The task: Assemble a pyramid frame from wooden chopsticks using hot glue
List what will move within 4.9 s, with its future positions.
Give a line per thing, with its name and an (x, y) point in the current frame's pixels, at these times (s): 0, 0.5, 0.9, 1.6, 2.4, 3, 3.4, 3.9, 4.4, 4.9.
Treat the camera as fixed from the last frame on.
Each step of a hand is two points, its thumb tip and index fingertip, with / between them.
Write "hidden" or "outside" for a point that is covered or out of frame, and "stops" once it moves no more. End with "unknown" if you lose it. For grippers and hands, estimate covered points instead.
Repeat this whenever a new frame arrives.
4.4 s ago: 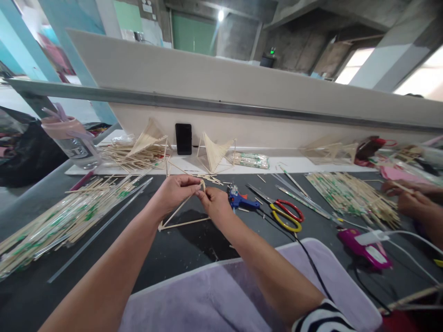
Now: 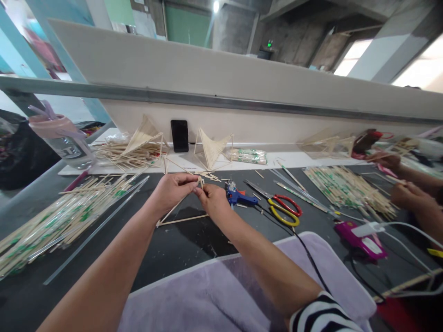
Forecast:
blue hot glue gun: (239, 196) (239, 196) (239, 196) (236, 194) (234, 177) stops
right hand: (194, 189)/(199, 198) (193, 191)/(199, 197) (248, 174)/(251, 181) (244, 205)/(239, 193) (233, 191)/(238, 197) (229, 189)/(239, 201) (228, 190)/(240, 204) (231, 188)/(243, 204) (231, 191)/(239, 202) (228, 186)/(234, 196)

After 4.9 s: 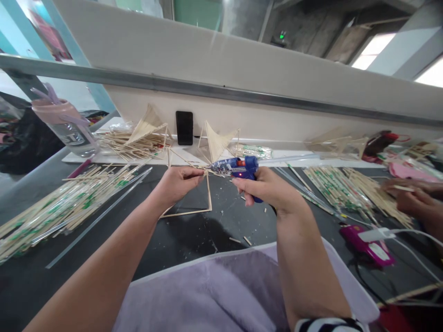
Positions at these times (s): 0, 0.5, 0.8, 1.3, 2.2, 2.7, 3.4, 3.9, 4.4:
blue hot glue gun: (240, 169) (241, 167) (256, 159) (233, 164) (225, 170) stops
right hand: (234, 182)/(239, 192) (237, 179)/(241, 190) (247, 174)/(242, 181) (219, 174)/(221, 175) (211, 176)/(213, 178) (211, 177)/(212, 178) (210, 177)/(211, 179) (207, 176)/(210, 180) (206, 176)/(210, 181)

